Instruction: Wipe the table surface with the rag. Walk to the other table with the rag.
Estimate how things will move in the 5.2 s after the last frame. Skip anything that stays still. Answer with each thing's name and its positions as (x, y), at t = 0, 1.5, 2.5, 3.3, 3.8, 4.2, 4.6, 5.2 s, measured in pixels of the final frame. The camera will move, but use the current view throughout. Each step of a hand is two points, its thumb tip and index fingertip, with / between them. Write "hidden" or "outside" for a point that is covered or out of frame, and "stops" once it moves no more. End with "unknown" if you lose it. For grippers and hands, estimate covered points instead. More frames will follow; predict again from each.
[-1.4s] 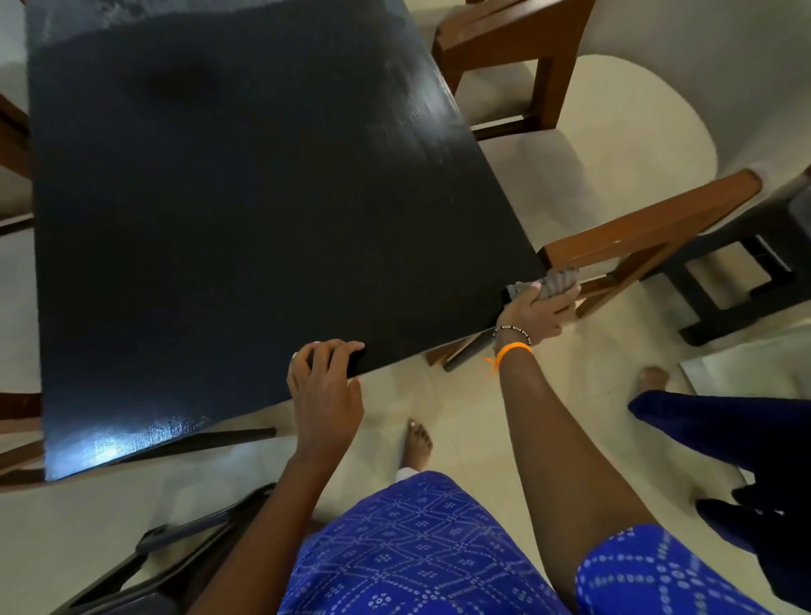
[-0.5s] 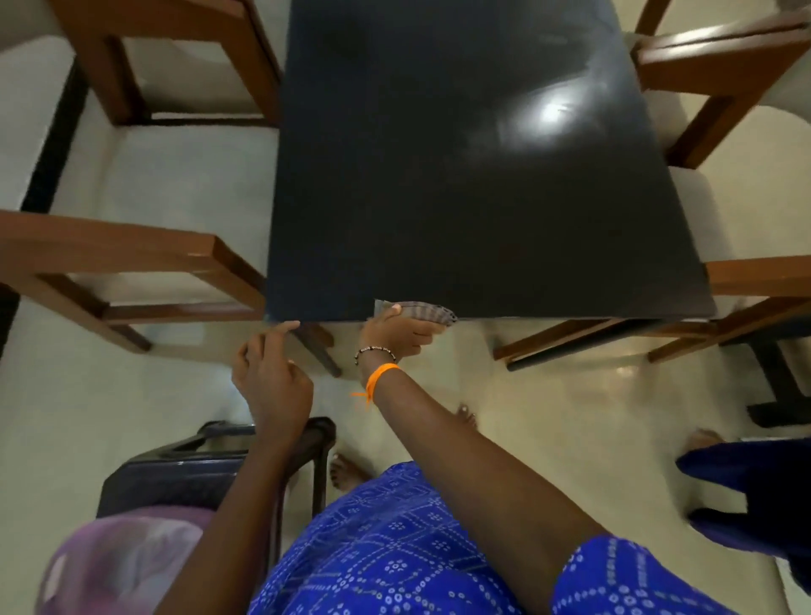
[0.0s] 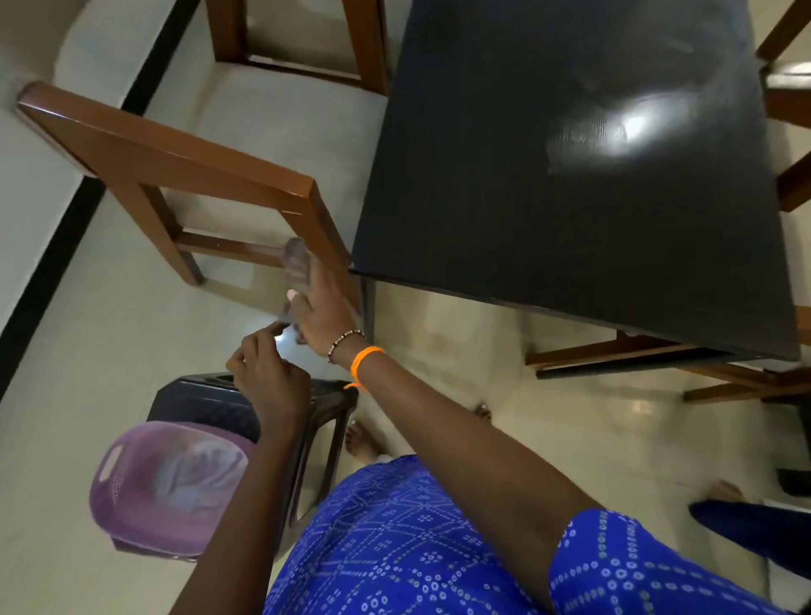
checked cloth rag: (297, 276) (775, 349) (782, 319) (505, 305) (303, 293) (221, 226) (170, 232) outside
left hand: (277, 375)/(278, 332) (632, 383)/(642, 347) (635, 379)/(642, 331) (429, 323)/(413, 298) (273, 325)/(279, 314) (183, 249)/(241, 248) (160, 217)/(185, 219) outside
right hand: (286, 297)/(304, 261) (784, 396)/(768, 357) (770, 327)/(798, 309) (496, 299)/(521, 314) (289, 274)/(289, 283) (230, 234)/(212, 193) (171, 229)/(143, 178) outside

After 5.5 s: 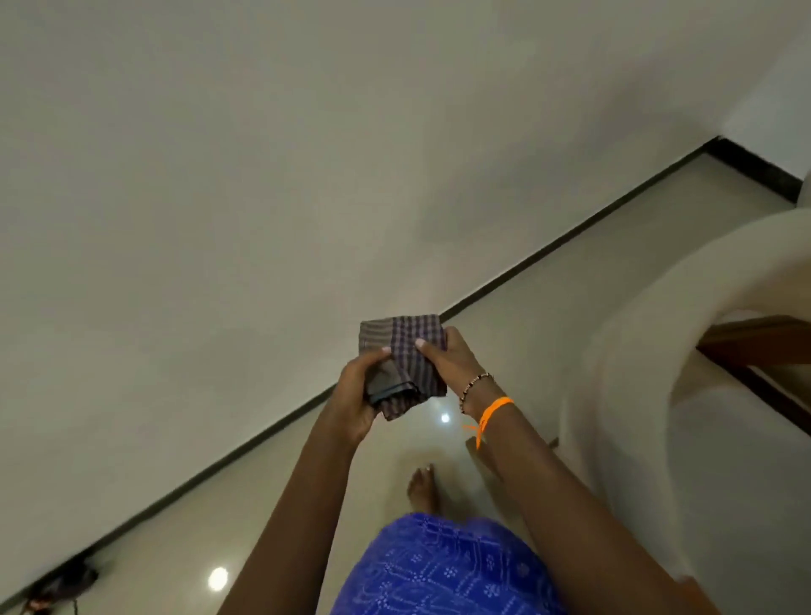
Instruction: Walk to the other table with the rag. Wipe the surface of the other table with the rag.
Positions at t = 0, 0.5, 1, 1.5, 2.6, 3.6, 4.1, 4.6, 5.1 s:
checked cloth rag: (403, 360) (496, 204) (676, 115) outside outside outside hidden hidden hidden
left hand: (393, 353)/(406, 350) (499, 193)/(504, 193) (655, 111)/(676, 107) outside outside outside unknown
right hand: (415, 340)/(423, 340) (509, 184)/(510, 202) (691, 106)/(701, 115) outside outside outside unknown

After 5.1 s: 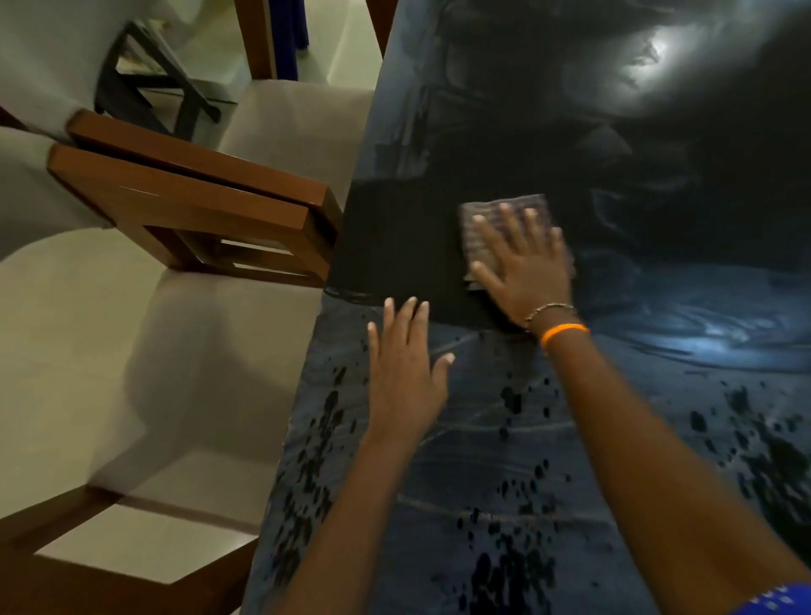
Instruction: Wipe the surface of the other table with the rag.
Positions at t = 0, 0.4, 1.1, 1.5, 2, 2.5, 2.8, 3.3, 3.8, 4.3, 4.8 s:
checked cloth rag: (509, 237) (714, 246) (806, 238) (788, 270) (749, 304) outside (667, 321) (491, 295) (338, 301) (570, 350) (360, 345)
left hand: (452, 343)/(420, 291) (492, 354)/(454, 298) (609, 382)/(584, 310) (609, 386)/(584, 312) (661, 429)/(634, 345) (663, 446)/(637, 348) (603, 428)/(567, 339) (461, 417)/(402, 359) (324, 418)/(275, 370) (363, 428)/(316, 374) (295, 448)/(284, 388)
right hand: (478, 267)/(481, 224) (665, 241)/(711, 213) (759, 241)/(790, 206) (732, 269)/(774, 231) (714, 326)/(722, 277) (780, 352)/outside (617, 334)/(642, 285) (448, 318)/(461, 266) (306, 339)/(300, 294) (530, 370)/(548, 318) (320, 375)/(330, 321)

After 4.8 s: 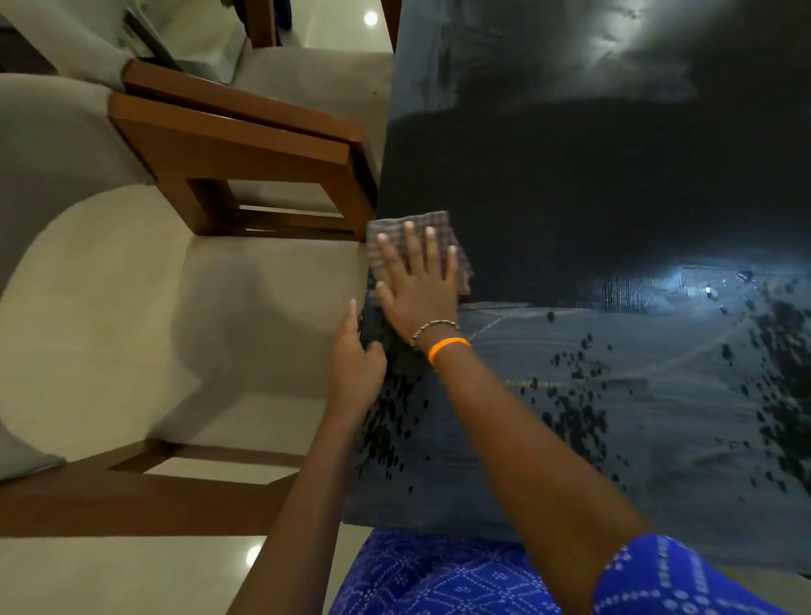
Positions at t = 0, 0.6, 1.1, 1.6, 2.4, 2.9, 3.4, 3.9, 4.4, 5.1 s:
checked cloth rag: (417, 255) (599, 280) (394, 297) (797, 334) (695, 262) outside outside (531, 335) (377, 360) (557, 386)
left hand: (372, 344)/(353, 297) (372, 344)/(354, 306) (354, 330)/(335, 312) (573, 348)/(559, 304) (661, 366)/(621, 315) (743, 401)/(694, 338) (713, 392)/(685, 335) (461, 407)/(437, 354) (341, 448)/(308, 400) (343, 452)/(346, 413)
right hand: (384, 284)/(388, 237) (561, 301)/(576, 259) (365, 338)/(363, 303) (756, 344)/(773, 304) (670, 291)/(663, 247) outside (792, 396)/(804, 351) (500, 366)/(502, 313) (349, 400)/(339, 353) (513, 407)/(533, 352)

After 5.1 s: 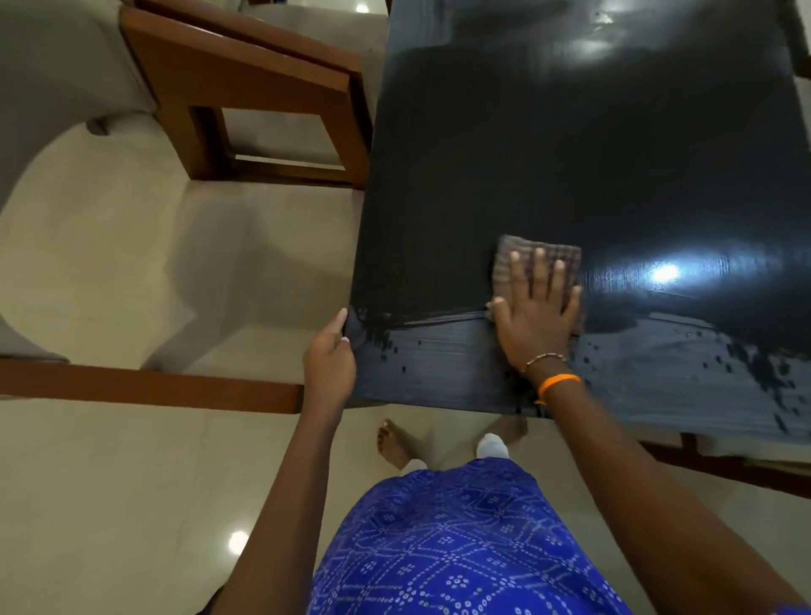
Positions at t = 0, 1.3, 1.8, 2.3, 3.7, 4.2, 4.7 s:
checked cloth rag: (537, 280) (425, 341) (427, 362) (609, 385) (579, 337) outside (538, 263)
left hand: (343, 336)/(345, 308) (326, 368)/(336, 353) (364, 399)/(357, 373) (371, 406)/(336, 372) (527, 381)/(530, 341) (611, 407)/(601, 341) (578, 391)/(557, 337)
right hand: (498, 299)/(517, 255) (392, 381)/(401, 328) (407, 410)/(400, 359) (566, 408)/(584, 357) (549, 367)/(548, 325) (793, 365)/outside (512, 290)/(505, 248)

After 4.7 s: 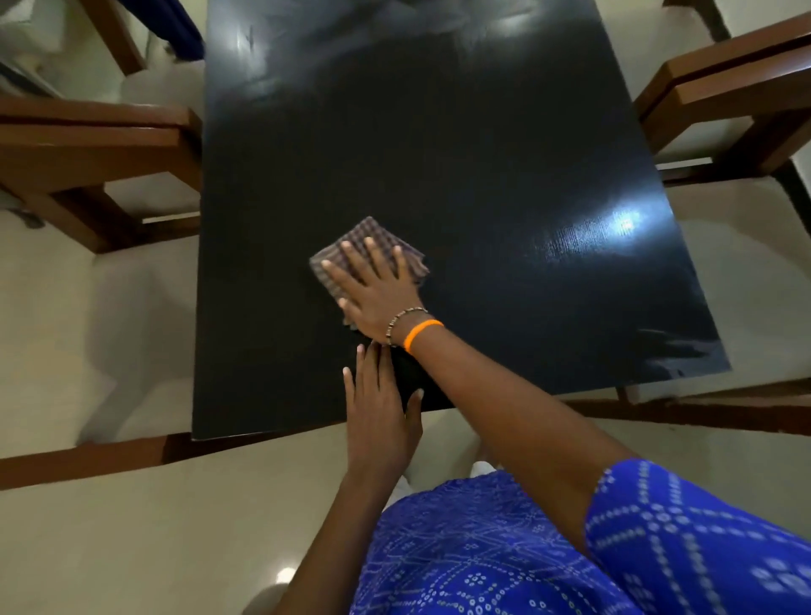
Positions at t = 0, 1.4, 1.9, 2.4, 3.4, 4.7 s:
checked cloth rag: (366, 266) (709, 339) (526, 356) (263, 390) (435, 374) (698, 341)
left hand: (415, 382)/(383, 335) (541, 390)/(531, 327) (440, 404)/(440, 349) (237, 499)/(214, 449) (411, 472)/(407, 426) (598, 445)/(600, 375)
right hand: (346, 299)/(330, 260) (678, 348)/(683, 308) (493, 386)/(500, 333) (243, 439)/(222, 393) (450, 404)/(408, 389) (702, 365)/(710, 317)

